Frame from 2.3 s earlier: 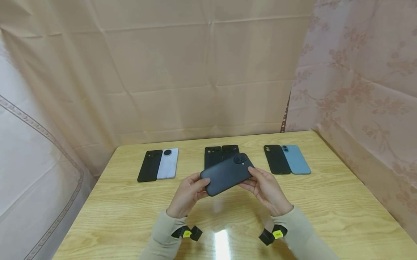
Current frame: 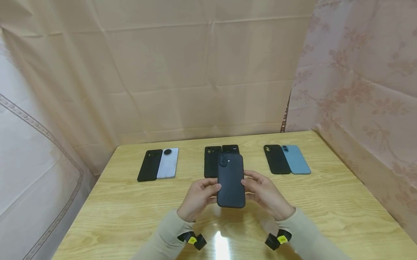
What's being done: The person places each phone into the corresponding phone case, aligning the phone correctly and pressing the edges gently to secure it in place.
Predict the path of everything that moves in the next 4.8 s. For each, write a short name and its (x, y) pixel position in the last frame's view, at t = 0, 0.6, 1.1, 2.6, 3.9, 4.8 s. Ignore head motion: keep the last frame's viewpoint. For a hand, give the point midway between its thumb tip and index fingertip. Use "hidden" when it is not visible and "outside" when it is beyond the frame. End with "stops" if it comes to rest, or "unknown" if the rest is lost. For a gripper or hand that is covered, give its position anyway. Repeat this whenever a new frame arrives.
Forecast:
dark phone in black case: (231, 181) (243, 186) (263, 187) (310, 206) (316, 209) (316, 210)
left hand: (224, 184) (234, 189) (254, 191) (299, 209) (307, 214) (306, 213)
right hand: (240, 176) (253, 179) (271, 179) (318, 198) (323, 203) (324, 193)

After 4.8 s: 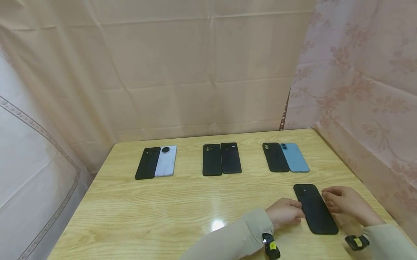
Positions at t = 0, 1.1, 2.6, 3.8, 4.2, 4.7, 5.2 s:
black phone case with round camera cutout: (148, 163) (148, 163) (149, 162) (149, 162) (150, 165) (151, 169) (154, 175)
white phone with round camera: (166, 161) (166, 161) (166, 161) hidden (167, 163) (169, 168) (171, 174)
left hand: (305, 212) (234, 172) (148, 161) (151, 169) (152, 172) (153, 176) (155, 184)
right hand: (322, 191) (261, 167) (178, 160) unknown

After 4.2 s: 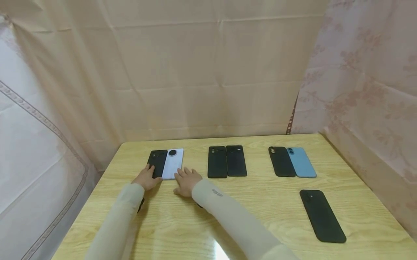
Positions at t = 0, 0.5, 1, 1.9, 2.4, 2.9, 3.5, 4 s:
black phone case with round camera cutout: (156, 165) (157, 169) (159, 175) (164, 189) (166, 192) (166, 192) (172, 197) (182, 202)
white phone with round camera: (173, 164) (175, 168) (177, 174) (183, 189) (186, 191) (186, 192) (192, 197) (204, 202)
left hand: (157, 172) (159, 176) (161, 184) (166, 199) (167, 199) (166, 194) (172, 201) (181, 209)
right hand: (175, 182) (177, 188) (181, 196) (190, 213) (191, 214) (188, 204) (195, 211) (208, 216)

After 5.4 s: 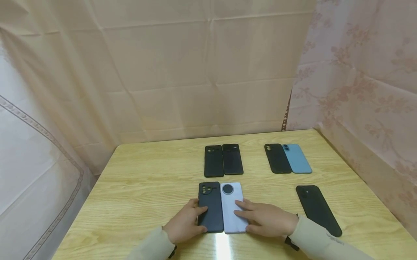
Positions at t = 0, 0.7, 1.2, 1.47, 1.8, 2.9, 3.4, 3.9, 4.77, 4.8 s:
left hand: (208, 219) (214, 216) (210, 202) (208, 200) stops
right hand: (239, 220) (244, 219) (245, 198) (250, 189) (252, 190) (254, 190) (254, 189) (253, 190) (247, 192) (247, 192)

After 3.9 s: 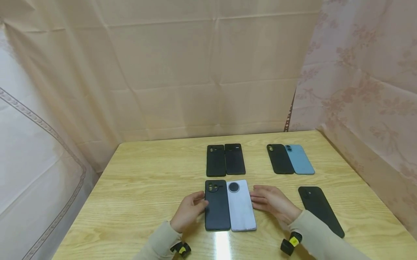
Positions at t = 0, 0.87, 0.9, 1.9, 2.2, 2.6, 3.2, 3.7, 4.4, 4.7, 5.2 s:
black phone case with round camera cutout: (218, 205) (217, 204) (217, 204) (217, 203) (217, 203) (214, 200) (210, 196) (208, 192) (209, 186) (214, 184) (221, 177)
white phone with round camera: (241, 205) (240, 204) (240, 204) (241, 204) (240, 204) (242, 200) (244, 190) (242, 187) (237, 183) (236, 180) (239, 179)
left hand: (207, 197) (207, 197) (207, 197) (208, 196) (209, 195) (206, 193) (200, 189) (197, 185) (198, 179) (202, 176) (209, 170)
right hand: (255, 190) (249, 192) (249, 192) (245, 191) (246, 191) (247, 188) (251, 176) (249, 173) (245, 169) (242, 165) (238, 163)

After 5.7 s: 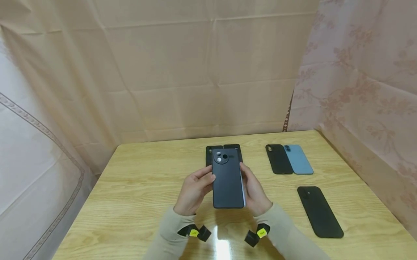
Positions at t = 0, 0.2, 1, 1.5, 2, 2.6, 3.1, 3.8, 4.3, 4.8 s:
left hand: (216, 170) (216, 171) (216, 171) (216, 171) (212, 164) (212, 155) (213, 155) (213, 155) (213, 156) (216, 169)
right hand: (238, 163) (235, 164) (233, 167) (234, 166) (232, 168) (230, 170) (230, 170) (229, 170) (232, 168) (236, 164)

